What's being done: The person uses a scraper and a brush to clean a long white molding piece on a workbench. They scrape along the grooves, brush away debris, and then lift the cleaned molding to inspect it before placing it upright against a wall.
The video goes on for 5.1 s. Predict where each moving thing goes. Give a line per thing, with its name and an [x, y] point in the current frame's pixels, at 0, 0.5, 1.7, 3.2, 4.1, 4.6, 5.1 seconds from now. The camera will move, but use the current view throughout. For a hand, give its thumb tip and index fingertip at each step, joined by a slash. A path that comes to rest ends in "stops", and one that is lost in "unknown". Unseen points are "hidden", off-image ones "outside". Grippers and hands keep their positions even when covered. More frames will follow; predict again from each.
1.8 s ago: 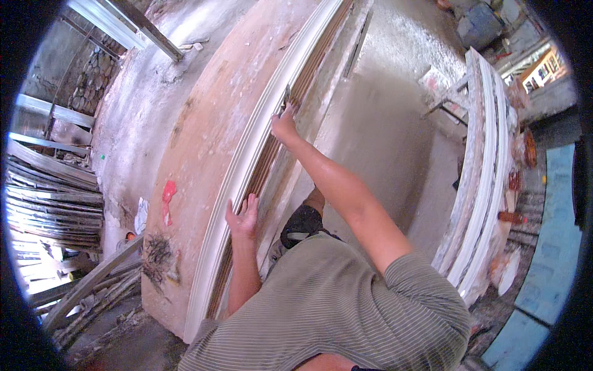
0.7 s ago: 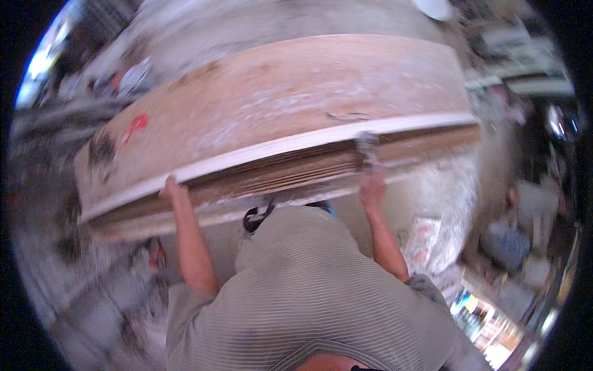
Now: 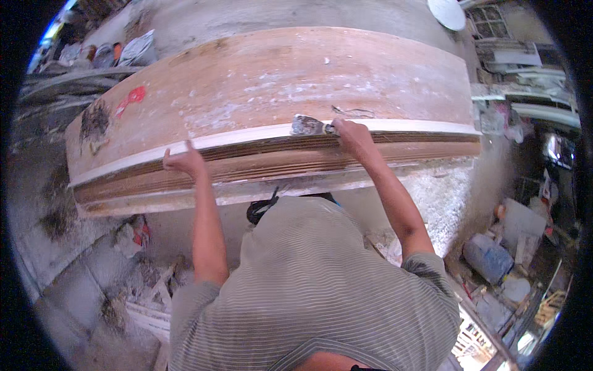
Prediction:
long white plaster molding: [273, 132] [335, 125] [266, 131] [169, 216] [208, 13] [484, 266] [528, 252]
metal scraper with yellow handle: [316, 127] [352, 136] [328, 90] [335, 95] stops
left hand: [186, 143]/[168, 151] [332, 139]/[329, 129] [309, 129]/[306, 114] [117, 205]/[110, 206] [252, 294]/[265, 262] [381, 331]/[380, 308] [460, 302]/[457, 288]
right hand: [342, 133]/[339, 126] [365, 156]/[361, 142] [347, 104]/[345, 92] [310, 228]/[306, 221] [292, 254]/[296, 251] [347, 297]/[359, 298] [414, 286]/[416, 284]

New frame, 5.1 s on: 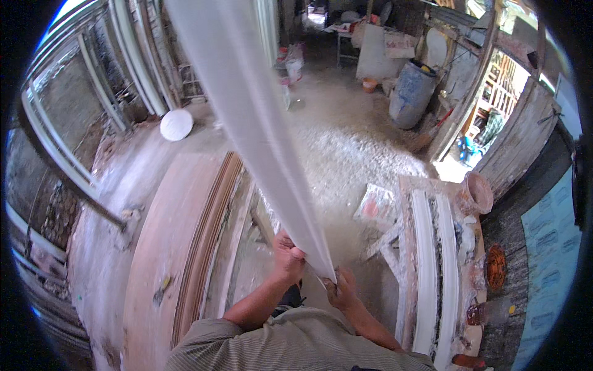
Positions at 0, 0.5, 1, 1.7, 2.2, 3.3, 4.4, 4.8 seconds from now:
long white plaster molding: [246, 107] [388, 36] [371, 8] [300, 3] [231, 4] [127, 62] [80, 97] [69, 107]
left hand: [300, 244]/[300, 237] [349, 115]/[356, 115] [349, 72]/[352, 74] [301, 58]/[303, 60] [251, 50]/[250, 52] [156, 84]/[157, 87] [108, 111]/[111, 113] [94, 121]/[97, 122]
right hand: [325, 280]/[327, 275] [354, 176]/[356, 176] [359, 136]/[362, 133] [316, 104]/[319, 102] [266, 71]/[267, 73] [169, 94]/[170, 94] [115, 110]/[116, 109] [104, 123]/[104, 123]

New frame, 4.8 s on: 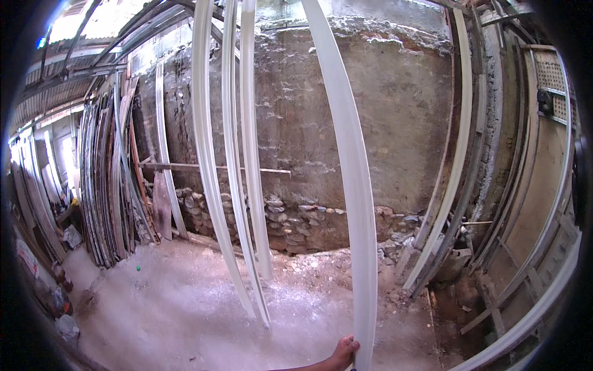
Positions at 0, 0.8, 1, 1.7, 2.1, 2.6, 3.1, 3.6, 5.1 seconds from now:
long white plaster molding: [352, 153] [320, 108] [318, 101] [301, 88] [301, 91] [300, 94] [297, 101] [292, 102] [285, 180]
left hand: [356, 337]/[363, 336] [323, 179]/[333, 188] [319, 155]/[326, 165] [305, 130]/[311, 139] [308, 138]/[312, 146] [311, 149]/[312, 154] [309, 159]/[310, 164] [303, 162]/[303, 167] [284, 214]/[279, 211]
right hand: outside [330, 225]/[336, 221] [324, 192]/[327, 188] [307, 168]/[310, 158] [307, 176]/[308, 164] [305, 183]/[307, 171] [303, 191]/[304, 181] [299, 190]/[314, 181] [291, 205]/[291, 205]

